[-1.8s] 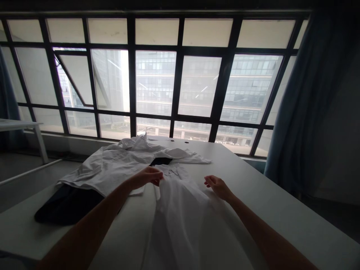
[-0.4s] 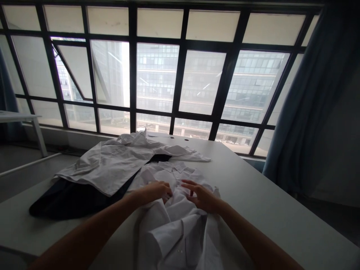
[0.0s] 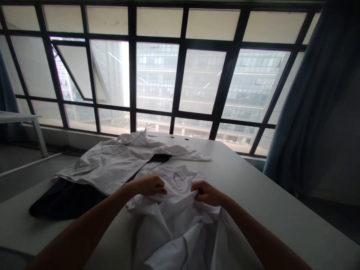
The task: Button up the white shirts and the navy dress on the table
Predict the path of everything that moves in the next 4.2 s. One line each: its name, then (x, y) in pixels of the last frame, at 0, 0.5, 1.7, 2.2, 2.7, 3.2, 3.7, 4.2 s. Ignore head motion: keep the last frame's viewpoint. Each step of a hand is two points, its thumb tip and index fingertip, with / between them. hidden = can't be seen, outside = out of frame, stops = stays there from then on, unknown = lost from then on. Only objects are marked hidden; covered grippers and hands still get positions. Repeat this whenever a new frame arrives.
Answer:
white button-up shirt: (177, 224) (182, 219) (182, 232) (180, 230) (178, 226) (178, 224) (174, 215) (172, 219)
right hand: (197, 198)/(196, 199) (238, 176)/(237, 174) (187, 184)/(189, 190) (190, 177)/(189, 187) (186, 195)/(190, 194) (195, 173)/(199, 179) (183, 160)/(181, 159) (171, 175)/(165, 169)

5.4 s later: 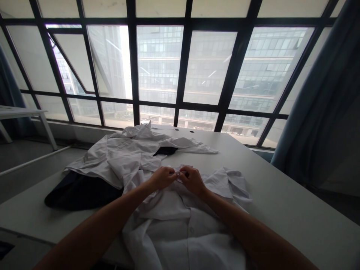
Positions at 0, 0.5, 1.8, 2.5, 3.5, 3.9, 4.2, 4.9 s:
white button-up shirt: (186, 221) (186, 221) (186, 211) (185, 218) stops
left hand: (177, 174)/(174, 180) (176, 174)/(176, 179) (172, 165)/(170, 167) (180, 174)/(179, 175) (178, 171)/(177, 174) (177, 171)/(177, 173) (177, 173)/(177, 175) (179, 174)/(179, 176)
right hand: (179, 173)/(178, 174) (179, 176)/(177, 175) (197, 155)/(197, 156) (184, 168)/(183, 165) (179, 173)/(178, 172) (179, 173)/(179, 175) (180, 173)/(181, 176) (182, 174)/(183, 177)

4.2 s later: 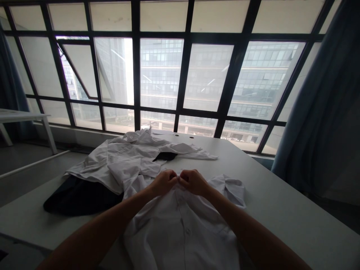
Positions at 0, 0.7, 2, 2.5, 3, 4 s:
white button-up shirt: (183, 225) (183, 225) (160, 208) (124, 141) (126, 153) (126, 153)
left hand: (176, 178)/(176, 180) (178, 180)/(178, 182) (108, 171)/(113, 173) unknown
right hand: (179, 179)/(181, 182) (181, 180)/(182, 183) (223, 206)/(217, 201) (204, 126)/(208, 123) (203, 168)/(202, 166) (213, 181)/(209, 177)

